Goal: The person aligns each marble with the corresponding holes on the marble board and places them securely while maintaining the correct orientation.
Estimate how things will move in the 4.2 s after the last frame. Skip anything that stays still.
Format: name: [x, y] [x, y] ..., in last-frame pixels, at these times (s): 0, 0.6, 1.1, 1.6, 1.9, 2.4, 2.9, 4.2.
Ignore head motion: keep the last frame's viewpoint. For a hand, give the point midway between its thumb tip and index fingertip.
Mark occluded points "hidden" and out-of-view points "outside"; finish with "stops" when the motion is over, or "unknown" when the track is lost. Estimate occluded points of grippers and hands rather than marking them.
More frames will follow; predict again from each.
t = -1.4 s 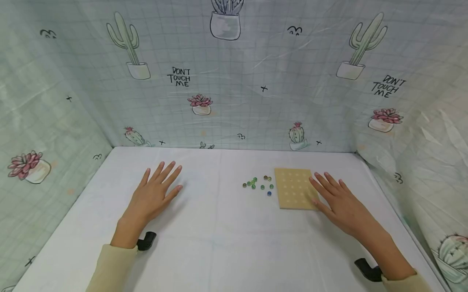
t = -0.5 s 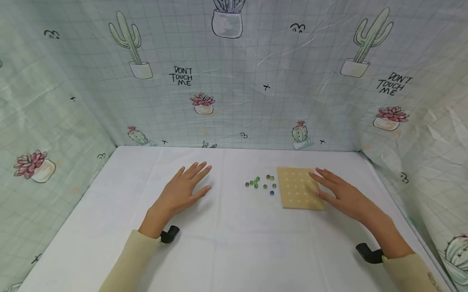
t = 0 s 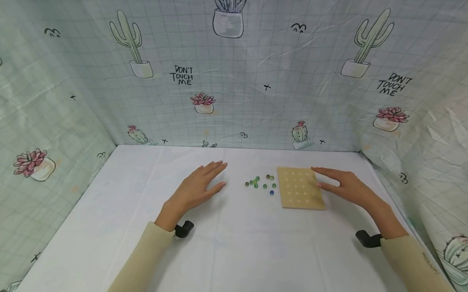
dark brown marble: [247, 184] [247, 184] [247, 184] [247, 184] [247, 184] [247, 184] [247, 183] [251, 174]
left hand: [224, 175] [239, 170] [246, 177] [246, 180] [246, 181] [245, 183] [246, 185] [249, 175]

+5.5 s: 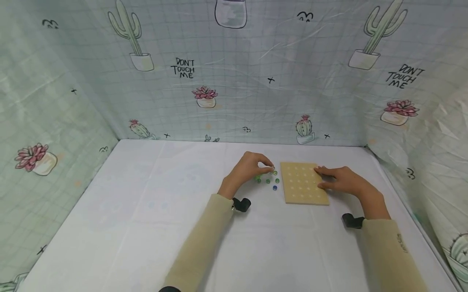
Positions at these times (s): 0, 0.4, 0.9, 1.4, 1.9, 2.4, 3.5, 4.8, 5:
dark brown marble: [273, 168] [278, 165] [285, 163] [288, 165] stops
left hand: [272, 169] [278, 166] [285, 164] [288, 165] [289, 167] [290, 167] [276, 162] [253, 178] [255, 179]

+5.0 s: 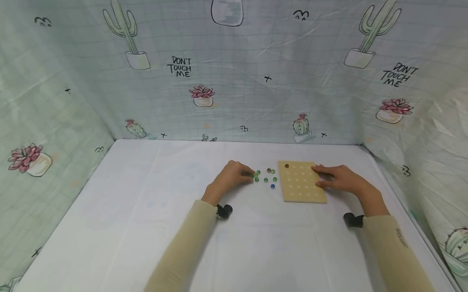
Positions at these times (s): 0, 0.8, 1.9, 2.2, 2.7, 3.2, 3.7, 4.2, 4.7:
green glass marble: [252, 176] [253, 175] [252, 173] [253, 171] [257, 165] [262, 164] [269, 164] [279, 163] [291, 164]
left hand: [253, 178] [251, 177] [251, 174] [252, 172] [257, 167] [262, 166] [268, 166] [280, 165] [292, 164]

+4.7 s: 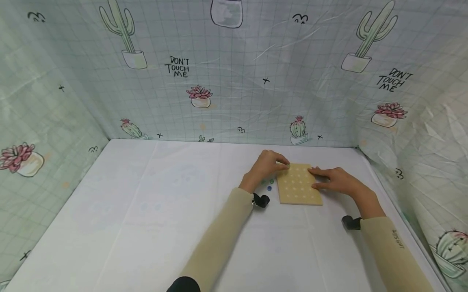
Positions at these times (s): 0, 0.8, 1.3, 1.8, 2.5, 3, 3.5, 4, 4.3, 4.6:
left hand: [289, 166] [293, 165] [292, 166] [292, 166] [283, 159] [258, 156] [252, 163] [249, 176] [250, 179] [251, 181]

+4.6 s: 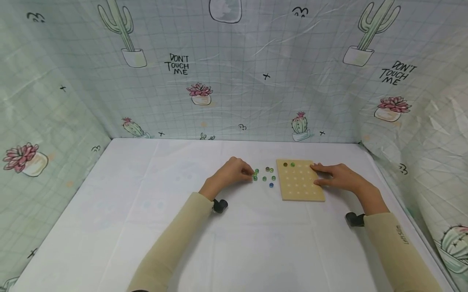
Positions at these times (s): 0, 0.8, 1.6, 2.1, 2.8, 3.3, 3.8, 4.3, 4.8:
green glass marble: [255, 178] [256, 177] [256, 177] [259, 172] [261, 167] [268, 166] [277, 168] [280, 168] [285, 167]
left hand: [252, 178] [256, 180] [256, 181] [259, 175] [260, 170] [267, 168] [276, 170] [281, 170] [285, 168]

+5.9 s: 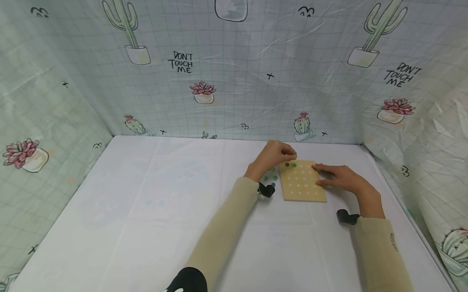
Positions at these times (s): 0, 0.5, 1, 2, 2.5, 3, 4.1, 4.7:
green glass marble: [295, 156] [299, 158] [302, 160] [303, 164] stops
left hand: [296, 157] [299, 158] [302, 160] [303, 164] [302, 163] [287, 155] [259, 167] [258, 169]

